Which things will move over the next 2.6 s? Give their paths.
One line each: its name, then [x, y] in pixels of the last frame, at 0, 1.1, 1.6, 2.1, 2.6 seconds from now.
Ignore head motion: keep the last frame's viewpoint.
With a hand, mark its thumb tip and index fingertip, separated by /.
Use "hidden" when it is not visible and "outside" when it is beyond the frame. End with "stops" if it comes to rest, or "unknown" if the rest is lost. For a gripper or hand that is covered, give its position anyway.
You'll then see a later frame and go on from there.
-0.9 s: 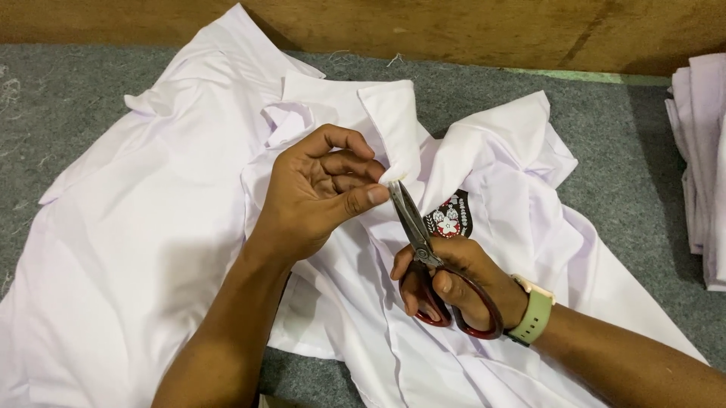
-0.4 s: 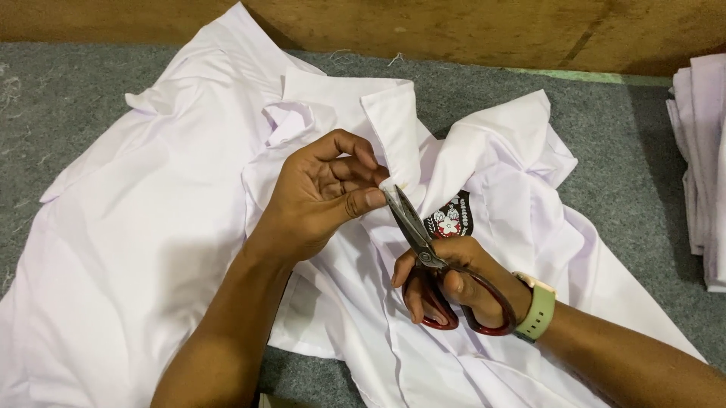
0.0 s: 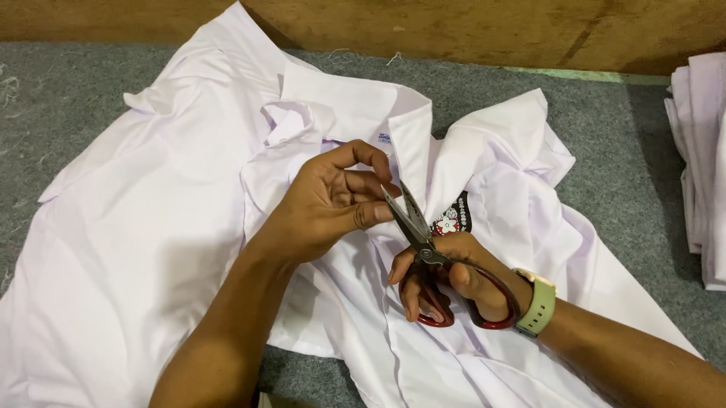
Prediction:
red-handled scissors: [429, 255] [420, 269] [428, 257] stops
left hand: [391, 213]/[387, 181] [391, 203]/[377, 178] [384, 195]/[392, 175] [394, 210]/[396, 182] [393, 214]/[392, 179]
right hand: [458, 270]/[394, 284] [444, 295]/[392, 298] [449, 279]/[389, 281] [456, 275]/[390, 285] [464, 269]/[393, 288]

